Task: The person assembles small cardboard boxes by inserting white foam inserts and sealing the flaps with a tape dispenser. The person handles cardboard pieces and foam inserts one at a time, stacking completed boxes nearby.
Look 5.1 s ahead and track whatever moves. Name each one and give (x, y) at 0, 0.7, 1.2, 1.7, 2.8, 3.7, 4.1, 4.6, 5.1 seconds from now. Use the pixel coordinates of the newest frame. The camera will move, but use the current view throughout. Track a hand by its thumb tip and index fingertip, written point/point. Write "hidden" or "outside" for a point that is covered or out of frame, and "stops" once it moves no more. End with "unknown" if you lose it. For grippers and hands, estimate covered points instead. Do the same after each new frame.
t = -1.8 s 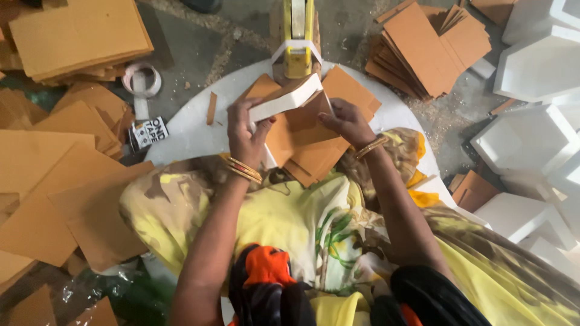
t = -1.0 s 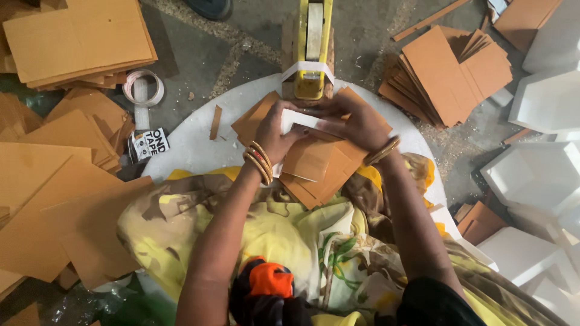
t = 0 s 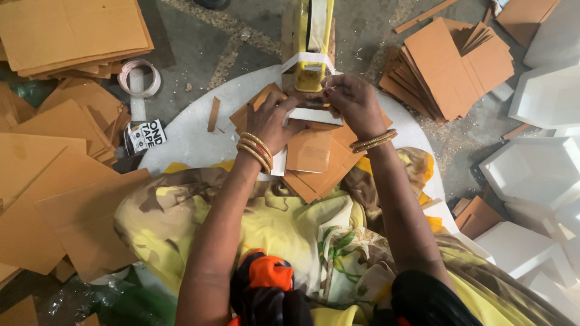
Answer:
cardboard-covered foam corner piece: (306, 138) (310, 128) (309, 134) (306, 141) (308, 145) (296, 127) (305, 123) (304, 143) (314, 142)
left hand: (305, 125)/(301, 102) (310, 113)/(299, 98) (306, 118)/(301, 103) (301, 126)/(299, 109) (288, 159)/(301, 142) (273, 130)/(263, 114) (257, 126)/(248, 110) (279, 139)/(271, 121) (288, 129)/(286, 116)
right hand: (328, 93)/(326, 86) (319, 132)/(321, 126) (318, 123)/(334, 111) (319, 86)/(330, 56) (315, 114)/(324, 83) (327, 138)/(325, 121) (329, 147)/(334, 113) (291, 191)/(283, 167) (324, 48)/(321, 53)

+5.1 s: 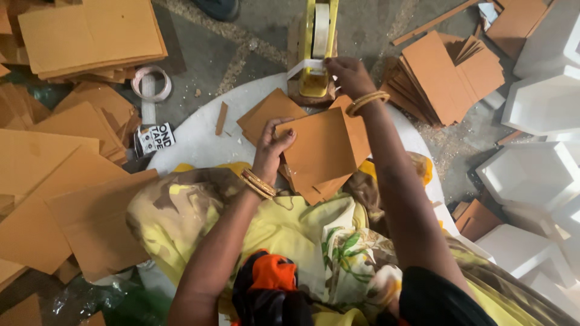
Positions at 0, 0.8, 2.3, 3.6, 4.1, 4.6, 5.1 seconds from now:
cardboard-covered foam corner piece: (317, 147) (328, 140) (333, 144) (355, 181) (344, 170) hidden hidden
left hand: (292, 134)/(290, 122) (314, 109)/(315, 106) (325, 138)/(317, 113) (340, 208)/(338, 142) (300, 186)/(319, 133) (277, 148)/(274, 115) (270, 144)/(261, 110)
right hand: (327, 59)/(323, 63) (332, 135)/(336, 105) (321, 92)/(327, 57) (354, 164)/(359, 130) (367, 168)/(358, 159) outside (492, 178)/(547, 163)

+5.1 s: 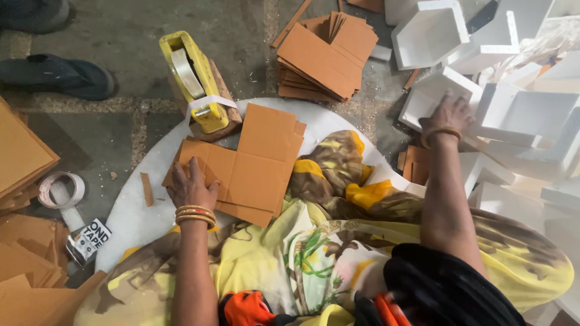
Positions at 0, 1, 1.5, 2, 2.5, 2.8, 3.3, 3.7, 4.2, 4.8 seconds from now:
white foam corner insert: (440, 101) (378, 54) (250, 169) (252, 169) (247, 177) (244, 182) (238, 177) (234, 178) stops
L-shaped brown cardboard sheet: (246, 170) (249, 171) (201, 186) (239, 157) (238, 156) (236, 167) (236, 162) (232, 161) hidden hidden
L-shaped brown cardboard sheet: (328, 59) (328, 59) (328, 59) (328, 59) (328, 59) (328, 59) (328, 59) (328, 59) (334, 51) (271, 103)
left hand: (216, 184)/(191, 158) (210, 171)/(197, 170) (204, 161)/(192, 158) (250, 175)/(227, 150) (254, 180)/(223, 148) (255, 176)/(227, 146) (247, 165)/(216, 140) (242, 163)/(217, 131) (237, 168)/(220, 145) (235, 160)/(217, 139)
right hand: (420, 118)/(454, 84) (411, 46)/(413, 34) (288, 153)/(295, 134) (303, 131)/(284, 116) (274, 149)/(272, 131) (267, 166)/(266, 144) (259, 167)/(269, 147) (257, 172)/(266, 150) (316, 87)/(319, 45) (279, 163)/(275, 103)

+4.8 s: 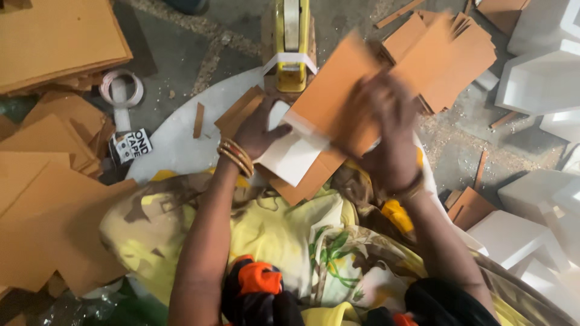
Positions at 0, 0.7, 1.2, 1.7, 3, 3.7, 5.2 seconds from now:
white foam corner insert: (292, 145) (299, 115) (293, 118) (280, 114) (281, 110) (285, 109) (297, 148)
L-shaped brown cardboard sheet: (376, 91) (294, 151) (293, 141) (290, 142) (289, 144) (289, 136) (295, 171)
left hand: (290, 128)/(280, 99) (295, 116)/(282, 91) (296, 122)/(278, 93) (280, 117)/(262, 98) (283, 114)/(262, 96) (287, 112)/(266, 92) (288, 151)/(273, 125)
right hand: (336, 150)/(367, 90) (289, 172)/(290, 143) (281, 166)/(289, 125) (278, 167)/(278, 130) (298, 46)/(296, 53) (301, 110)/(302, 117) (308, 119)/(319, 66)

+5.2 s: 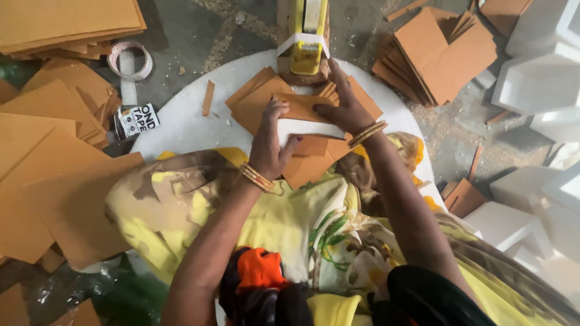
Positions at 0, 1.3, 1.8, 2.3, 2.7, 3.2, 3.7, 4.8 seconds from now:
white foam corner insert: (304, 132) (300, 106) (300, 108) (305, 97) (304, 97) (299, 103) (299, 101) (306, 142)
L-shaped brown cardboard sheet: (306, 109) hidden hidden hidden hidden hidden hidden (306, 121)
L-shaped brown cardboard sheet: (310, 148) (296, 137) (298, 137) (304, 126) (305, 125) (303, 131) (304, 131) (306, 158)
left hand: (296, 135)/(283, 107) (294, 112)/(290, 83) (291, 108)/(286, 86) (300, 103)/(290, 80) (299, 100)/(292, 79) (291, 109)/(291, 85) (293, 109)/(294, 87) (293, 145)/(303, 124)
right hand: (315, 105)/(330, 53) (309, 116)/(315, 94) (311, 44)/(314, 48) (312, 114)/(310, 116) (307, 108)/(329, 106) (324, 77)/(332, 52) (312, 73)/(318, 38) (315, 111)/(329, 72)

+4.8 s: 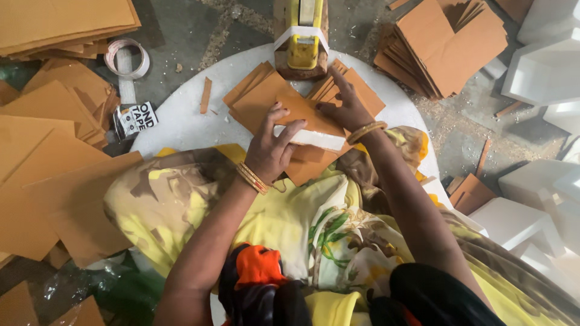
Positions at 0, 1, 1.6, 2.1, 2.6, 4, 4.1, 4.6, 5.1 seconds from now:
white foam corner insert: (306, 138) (292, 93) (293, 95) (301, 82) (304, 83) (298, 126) (295, 123) (298, 83) (304, 85)
L-shaped brown cardboard sheet: (306, 116) hidden hidden hidden hidden (299, 105) (297, 100) (320, 66) (303, 70)
L-shaped brown cardboard sheet: (306, 154) (291, 129) (292, 127) (298, 118) (303, 118) (297, 143) (292, 141) (295, 113) (302, 116)
left hand: (293, 142)/(302, 120) (287, 104)/(277, 64) (283, 100)/(280, 76) (298, 87)/(285, 67) (297, 90)/(286, 69) (279, 132)/(285, 110) (278, 127)/(278, 105) (254, 106)/(254, 90) (262, 105)/(256, 84)
right hand: (316, 105)/(330, 65) (301, 108)/(305, 82) (313, 25)/(311, 35) (310, 105)/(309, 105) (317, 99)/(331, 94) (307, 83)/(328, 53) (315, 80)/(320, 67) (330, 122)/(341, 80) (328, 132)/(341, 93)

